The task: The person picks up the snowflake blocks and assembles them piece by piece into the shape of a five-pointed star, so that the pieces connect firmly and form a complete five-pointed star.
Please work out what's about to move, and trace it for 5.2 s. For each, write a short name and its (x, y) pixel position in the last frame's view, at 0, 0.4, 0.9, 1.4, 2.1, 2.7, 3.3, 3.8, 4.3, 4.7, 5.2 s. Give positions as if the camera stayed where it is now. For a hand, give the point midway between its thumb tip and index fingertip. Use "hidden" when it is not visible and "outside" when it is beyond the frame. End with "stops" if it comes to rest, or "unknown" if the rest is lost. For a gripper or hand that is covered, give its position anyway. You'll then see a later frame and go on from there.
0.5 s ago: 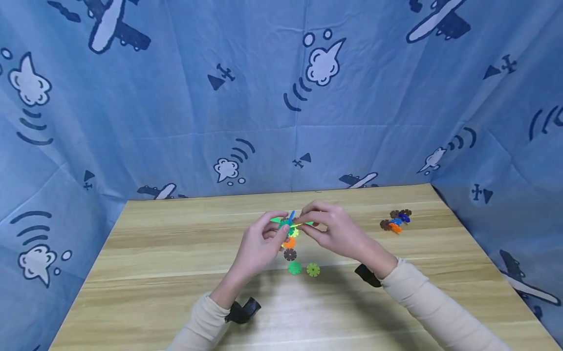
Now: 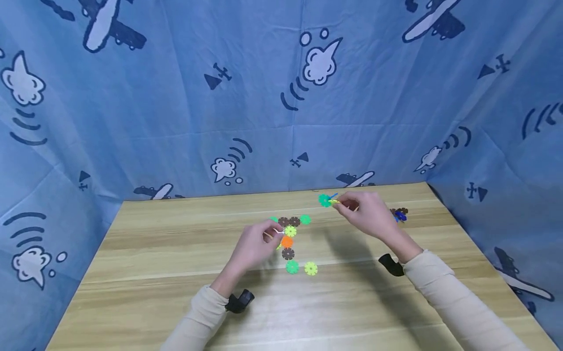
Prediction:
teal, blue and yellow snowflake block cluster: (329, 201) (360, 215) (362, 226) (368, 226) stops
green snowflake block: (292, 267) (292, 267) (292, 266) (289, 266) (281, 236) (279, 229) (283, 228) (285, 230) (285, 232) (282, 232) (279, 226)
yellow snowflake block: (311, 268) (311, 268) (311, 268) (311, 268) (310, 262) (298, 216) (295, 223) (295, 225) (291, 230) (289, 232) (289, 218)
left hand: (293, 235) (296, 261) (302, 269) (297, 265) (292, 232) (292, 225) (296, 226) (299, 228) (294, 231) (293, 230) (293, 224)
right hand: (344, 207) (381, 224) (377, 227) (328, 255) (321, 260) (313, 219) (310, 223) (310, 225) (308, 227) (305, 228) (304, 217)

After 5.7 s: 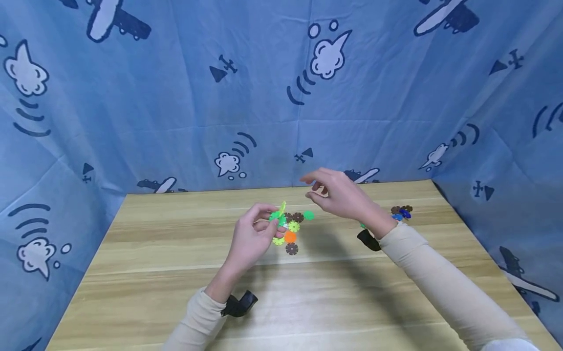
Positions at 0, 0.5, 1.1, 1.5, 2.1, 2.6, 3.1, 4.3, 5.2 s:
green snowflake block: (278, 218) (277, 221) (275, 220) (278, 221) (284, 224) (283, 229) (282, 235) (335, 196) (360, 229)
yellow snowflake block: (282, 208) (280, 210) (279, 209) (282, 210) (289, 214) (287, 218) (285, 224) (342, 189) (365, 223)
green snowflake block: (309, 215) (307, 215) (312, 211) (295, 206) (298, 220) (295, 226) (290, 234) (343, 197) hidden
left hand: (289, 217) (288, 219) (287, 219) (290, 220) (296, 223) (294, 230) (289, 235) (286, 238) (289, 242)
right hand: (312, 189) (314, 211) (318, 214) (306, 209) (309, 221) (307, 225) (303, 233) (356, 200) (384, 229)

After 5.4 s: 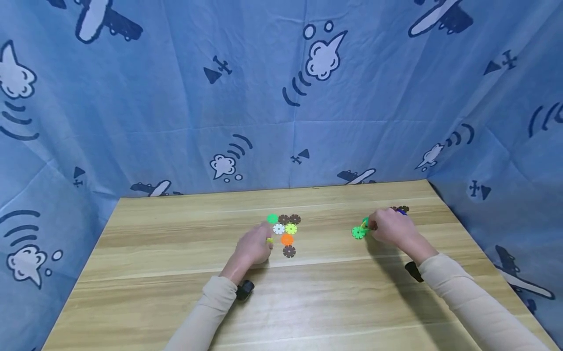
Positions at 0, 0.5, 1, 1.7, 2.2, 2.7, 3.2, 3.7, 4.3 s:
yellow snowflake block: (270, 240) (261, 230) (266, 217) (268, 216) (270, 216) (276, 219) (280, 223) (281, 222) (275, 218)
brown snowflake block: (289, 252) (289, 252) (289, 252) (289, 250) (289, 219) (288, 214) (290, 217) (288, 217) (284, 210)
left hand: (281, 242) (277, 232) (279, 218) (281, 216) (283, 213) (288, 219) (291, 223) (292, 223) (290, 217)
right hand: (384, 231) (376, 233) (313, 232) (299, 251) (299, 220) (302, 215) (302, 219) (301, 220) (298, 205)

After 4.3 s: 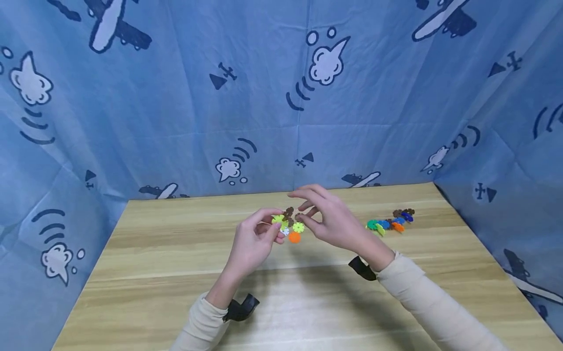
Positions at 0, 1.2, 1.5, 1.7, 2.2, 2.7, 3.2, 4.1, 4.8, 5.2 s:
brown snowflake block: (288, 213) (286, 212) (284, 211) (285, 212) (288, 213) (291, 216) (290, 221) (290, 220) (282, 226) (282, 229)
yellow snowflake block: (298, 227) (299, 225) (299, 216) (296, 208) (299, 220) (295, 226) (295, 230) (291, 231) (274, 236) (274, 239)
right hand: (302, 208) (310, 229) (309, 216) (309, 210) (313, 220) (312, 225) (314, 229) (306, 232) (310, 202) (308, 217)

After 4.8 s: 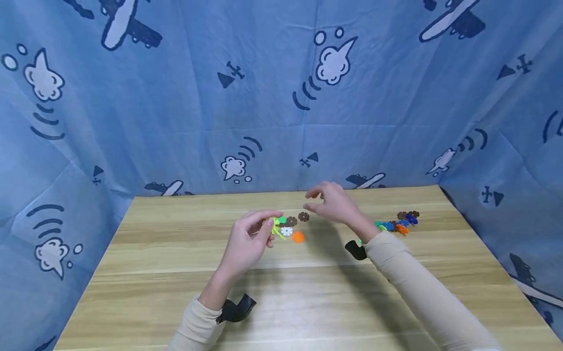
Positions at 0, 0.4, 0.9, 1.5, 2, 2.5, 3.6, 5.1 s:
yellow snowflake block: (274, 224) (275, 226) (277, 227) (276, 223) (275, 216) (274, 214) (277, 217) (284, 243)
yellow snowflake block: (279, 234) (279, 237) (280, 237) (282, 234) (284, 226) (284, 223) (288, 227) (294, 238)
brown snowflake block: (304, 216) (303, 216) (302, 216) (305, 216) (308, 198) (303, 206) (301, 208) (294, 217)
left hand: (288, 219) (288, 221) (290, 223) (290, 219) (291, 215) (291, 213) (294, 217) (300, 221)
right hand: (314, 202) (312, 217) (312, 217) (315, 216) (317, 199) (315, 208) (313, 212) (308, 216)

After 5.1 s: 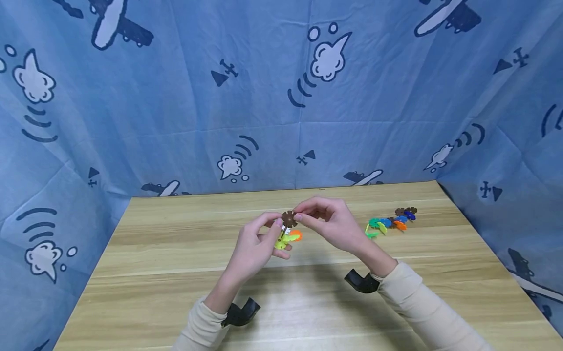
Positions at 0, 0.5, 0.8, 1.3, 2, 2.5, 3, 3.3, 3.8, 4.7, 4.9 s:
green snowflake block: hidden hidden hidden hidden (354, 232) (330, 210) (322, 210) stops
yellow snowflake block: (367, 229) (367, 229) (367, 229) hidden hidden (321, 218) (310, 218) (308, 218) (308, 221) stops
green snowflake block: (371, 235) (371, 235) (371, 235) hidden hidden (329, 224) (319, 224) (318, 224) (317, 227) stops
yellow snowflake block: (281, 243) (273, 229) (271, 231) (266, 228) (261, 228) (268, 229) (272, 228) (273, 229) (269, 220) (272, 229) (273, 229)
yellow snowflake block: (291, 238) (287, 234) (288, 238) (282, 236) (278, 235) (275, 234) (279, 233) stops
left hand: (296, 220) (293, 221) (300, 222) (295, 221) (289, 223) (302, 231) stops
right hand: (304, 216) (306, 213) (307, 222) (351, 216) (364, 232) (330, 215) (320, 216) (318, 217) (314, 216) (310, 211) (312, 212)

